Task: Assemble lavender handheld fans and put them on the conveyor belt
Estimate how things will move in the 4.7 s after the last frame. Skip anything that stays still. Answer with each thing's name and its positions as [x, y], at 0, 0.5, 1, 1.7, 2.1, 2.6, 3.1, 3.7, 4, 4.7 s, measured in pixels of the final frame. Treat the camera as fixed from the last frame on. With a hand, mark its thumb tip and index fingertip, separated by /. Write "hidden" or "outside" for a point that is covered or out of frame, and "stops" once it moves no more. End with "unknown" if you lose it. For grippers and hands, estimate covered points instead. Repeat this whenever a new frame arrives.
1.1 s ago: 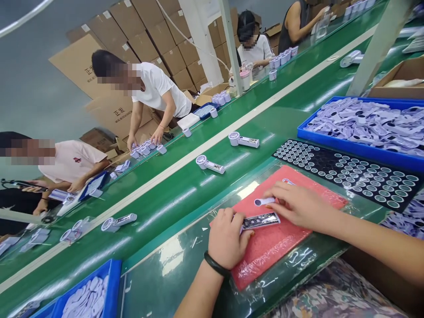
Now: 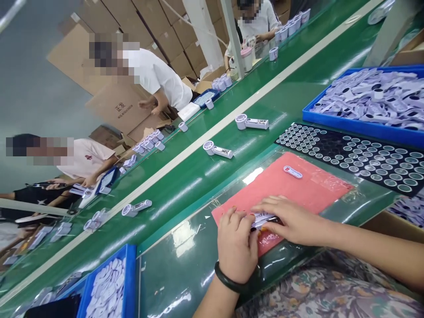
lavender handheld fan: [255, 221] [205, 169] [238, 141] stops
small round black sticker: hidden hidden hidden hidden hidden hidden hidden [331, 135] [292, 131] [286, 168]
left hand: [256, 230]/[259, 220] [197, 167]/[205, 165] [304, 151]/[315, 141] [315, 159]/[315, 140] [315, 158]/[314, 142] [319, 153]/[325, 137] [326, 137]/[322, 131] [324, 139]/[325, 140] [293, 130]/[290, 135] [280, 170]/[285, 174]
right hand: [266, 224]/[252, 214] [346, 158]/[333, 153] [335, 144]/[334, 132] [340, 138]/[340, 130] [369, 143]/[374, 144] [345, 133]/[335, 132] [346, 140]/[331, 132] [342, 136]/[330, 136] [359, 141]/[356, 131] [299, 168]/[281, 165]

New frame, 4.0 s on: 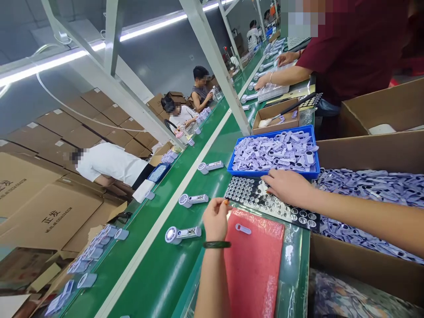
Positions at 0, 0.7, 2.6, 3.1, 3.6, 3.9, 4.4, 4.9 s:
lavender handle cover plate: [243, 229] [239, 240] [236, 278] [247, 272] [231, 300] [227, 316] outside outside
small round black sticker: [227, 201] [232, 248] [226, 277] hidden hidden hidden hidden hidden
left hand: [226, 201]/[228, 203] [228, 254]/[234, 255] [223, 273]/[229, 276] outside/[128, 316] outside/[221, 315] outside/[222, 315] outside outside
right hand: [271, 189]/[266, 182] [239, 245]/[232, 239] [235, 280]/[231, 273] [249, 272]/[241, 263] [236, 301]/[235, 297] [232, 311]/[237, 313] [229, 315]/[231, 311] outside

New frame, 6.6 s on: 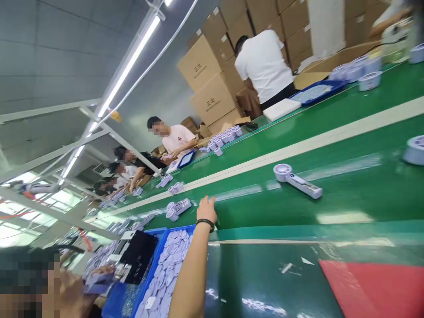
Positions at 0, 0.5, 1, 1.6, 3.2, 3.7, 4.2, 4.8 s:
lavender handheld fan: [180, 208] [182, 201] [279, 211] outside [261, 177] [280, 174] stops
lavender handheld fan: hidden hidden [186, 206] [186, 206] hidden [199, 191] [252, 215] hidden
left hand: [218, 208]/[220, 200] [188, 202]/[184, 205] [268, 222]/[267, 220] outside [250, 181]/[260, 172] [210, 192]/[207, 187] unknown

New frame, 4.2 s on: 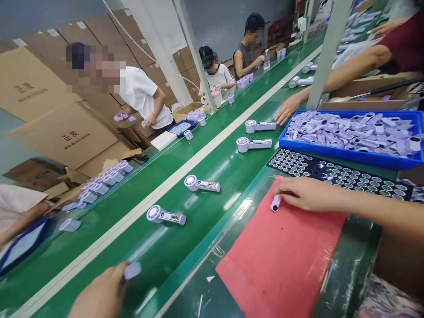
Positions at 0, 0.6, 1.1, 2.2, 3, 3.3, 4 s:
lavender handheld fan: [135, 310] [305, 264] [304, 272] [333, 283] [316, 276] [323, 276] [251, 244]
lavender handle cover plate: [276, 202] [282, 216] [273, 250] [289, 263] [294, 269] [282, 258] hidden
right hand: [283, 196]/[275, 202] [290, 216]/[281, 217] [277, 244]/[274, 248] [292, 270]/[276, 259] [301, 268]/[281, 264] [287, 253]/[271, 254] [309, 205]/[286, 203]

